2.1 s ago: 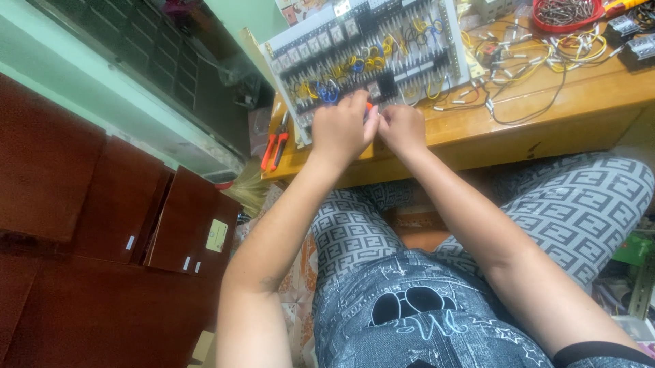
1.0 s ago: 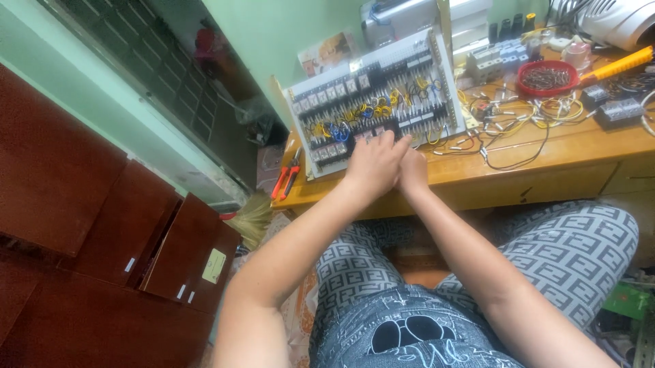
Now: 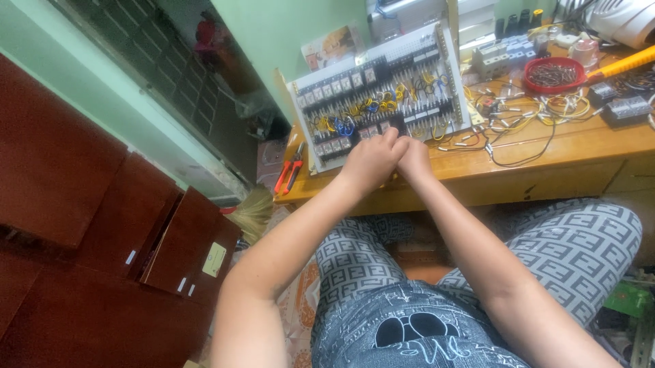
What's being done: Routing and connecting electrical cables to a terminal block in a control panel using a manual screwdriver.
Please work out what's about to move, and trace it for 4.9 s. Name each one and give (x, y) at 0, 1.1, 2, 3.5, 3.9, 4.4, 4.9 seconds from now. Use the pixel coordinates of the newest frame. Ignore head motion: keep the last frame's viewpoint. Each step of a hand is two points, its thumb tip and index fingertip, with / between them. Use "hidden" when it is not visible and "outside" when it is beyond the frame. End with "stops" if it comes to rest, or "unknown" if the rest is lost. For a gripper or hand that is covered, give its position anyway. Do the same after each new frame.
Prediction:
orange and purple screwdriver: hidden hidden hidden (443, 342) (410, 274) (389, 231) (368, 208)
short yellow wire with white ends: hidden hidden hidden (389, 147) (389, 149) (390, 147) (387, 160)
left hand: (392, 152)/(398, 145) (396, 144)/(401, 120) (401, 148)/(394, 141) outside outside (418, 228)/(415, 200) (388, 174)/(383, 157)

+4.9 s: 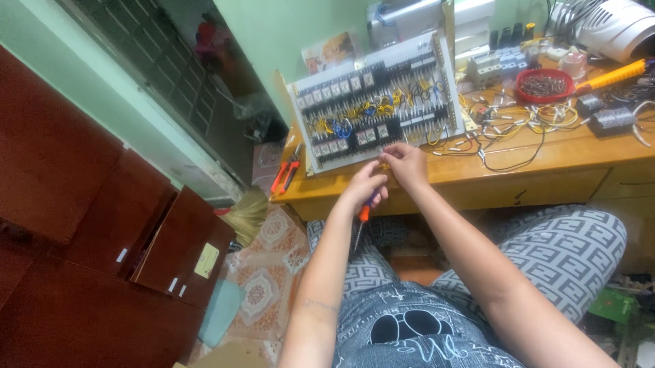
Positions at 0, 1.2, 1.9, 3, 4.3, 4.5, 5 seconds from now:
left hand: (386, 178)/(381, 162) (387, 171)/(383, 168) (384, 176)/(391, 177) (382, 182)/(387, 178) stops

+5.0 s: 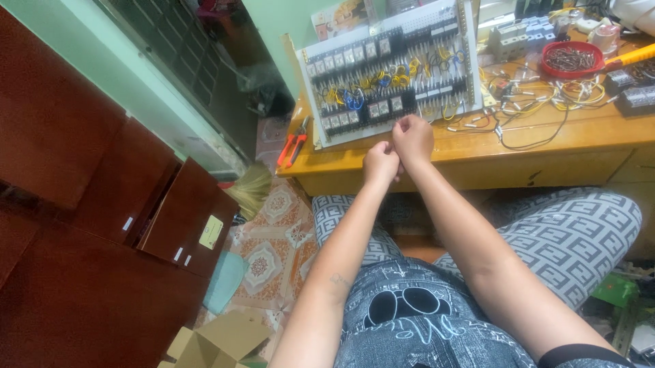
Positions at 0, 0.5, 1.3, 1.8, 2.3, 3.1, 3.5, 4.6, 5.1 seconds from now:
orange and purple screwdriver: hidden hidden (358, 133) (369, 119) (379, 119) hidden hidden hidden hidden
left hand: (394, 154)/(399, 150) (393, 154)/(396, 149) (366, 136)/(365, 112) (372, 121)/(366, 109) (384, 124)/(379, 111) (396, 125)/(401, 116) (396, 121)/(383, 124) (400, 124)/(400, 109) (402, 118)/(400, 111)

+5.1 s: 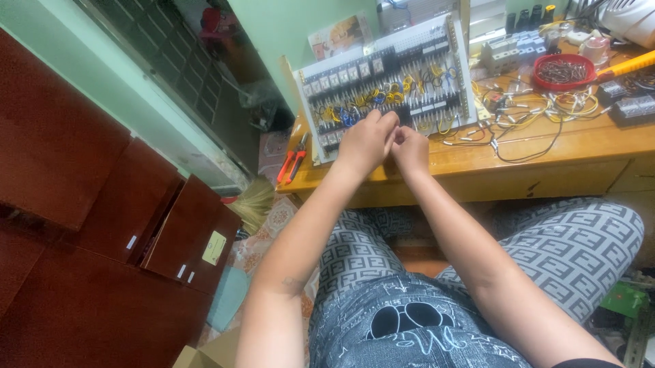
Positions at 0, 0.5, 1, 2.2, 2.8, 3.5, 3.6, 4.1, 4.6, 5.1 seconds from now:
orange and purple screwdriver: hidden hidden hidden hidden hidden hidden hidden hidden (342, 209) (299, 154)
short yellow wire with white ends: hidden hidden hidden hidden hidden hidden hidden hidden (391, 148) (395, 161)
left hand: (396, 134)/(394, 126) (397, 134)/(398, 121) (399, 135)/(393, 118) (402, 140)/(400, 134) (406, 142)/(411, 126) (407, 133)/(403, 123) (406, 134)/(404, 119) (400, 142)/(400, 129) (324, 214)/(331, 211) (299, 168)/(294, 154)
right hand: (388, 135)/(391, 140) (390, 136)/(396, 139) (394, 137)/(397, 137) (398, 137)/(399, 136) (393, 135)/(398, 135) (389, 138)/(399, 136) (387, 138)/(399, 136) (391, 142)/(397, 137) (394, 145)/(400, 138) (463, 88)/(482, 69)

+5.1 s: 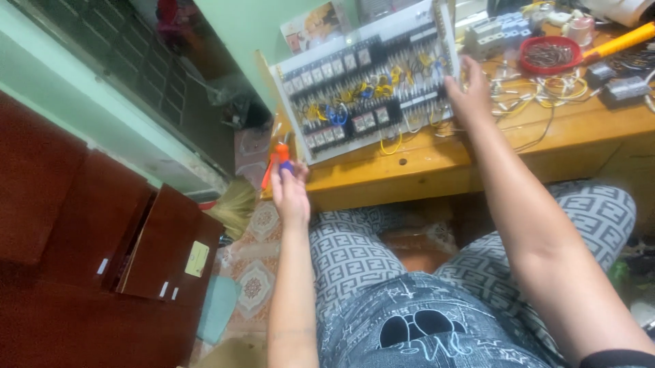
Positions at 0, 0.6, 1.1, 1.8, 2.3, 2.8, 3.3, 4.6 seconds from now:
orange and purple screwdriver: (283, 156) (292, 141) stops
control panel with relays and terminal blocks: (366, 85) (377, 94) (371, 90) stops
bunch of white and yellow wires: (560, 88) (560, 88) (551, 85) (540, 88) (539, 53) (530, 85) (530, 94) (532, 92)
long black wire with white ends: (536, 141) (536, 141) (536, 141) (548, 162) (528, 151) (501, 138) (508, 145) (508, 145)
left hand: (285, 172)/(279, 157) (293, 154)/(284, 140) stops
right hand: (447, 78)/(464, 57) (443, 93)/(460, 72) (537, 105)/(539, 109) (551, 93)/(548, 84) (541, 37)/(557, 21) (520, 93)/(528, 84) (524, 104)/(530, 84) (525, 93)/(531, 88)

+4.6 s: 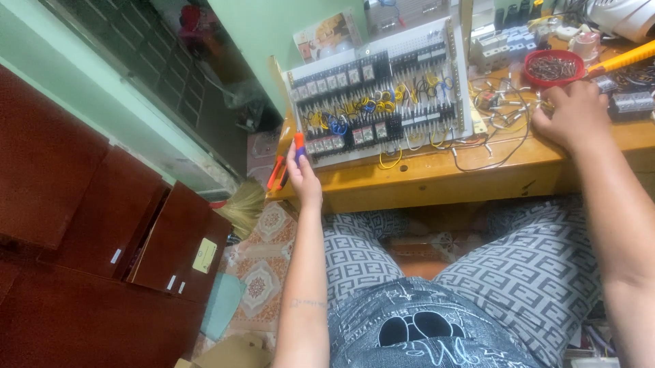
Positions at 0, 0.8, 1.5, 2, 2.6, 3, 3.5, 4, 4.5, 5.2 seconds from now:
orange and purple screwdriver: (300, 144) (299, 144) (300, 145) (301, 143) (299, 148) (303, 201) (377, 235) (370, 237) (370, 233) (356, 225)
bunch of white and yellow wires: (545, 105) (558, 92) (570, 39) hidden hidden hidden hidden hidden hidden hidden
short yellow wire with white ends: hidden hidden hidden hidden (525, 70) (488, 106) (403, 229) (402, 222) (385, 214) (376, 209)
left hand: (300, 158)/(295, 144) (300, 158)/(294, 143) (301, 158)/(295, 144) (301, 158)/(295, 143) (299, 159)/(290, 148) (277, 188)/(292, 193) (393, 231)/(403, 222) (393, 226)/(397, 221) (386, 221)/(384, 214) (368, 208)/(364, 206)
right hand: (539, 107)/(545, 101) (559, 89)/(568, 88) (578, 44)/(583, 35) (477, 115)/(483, 114) (527, 72)/(514, 76) (492, 111)/(478, 128) (407, 234)/(404, 236) (415, 222)/(404, 220) (390, 211)/(390, 212) (381, 208)/(383, 207)

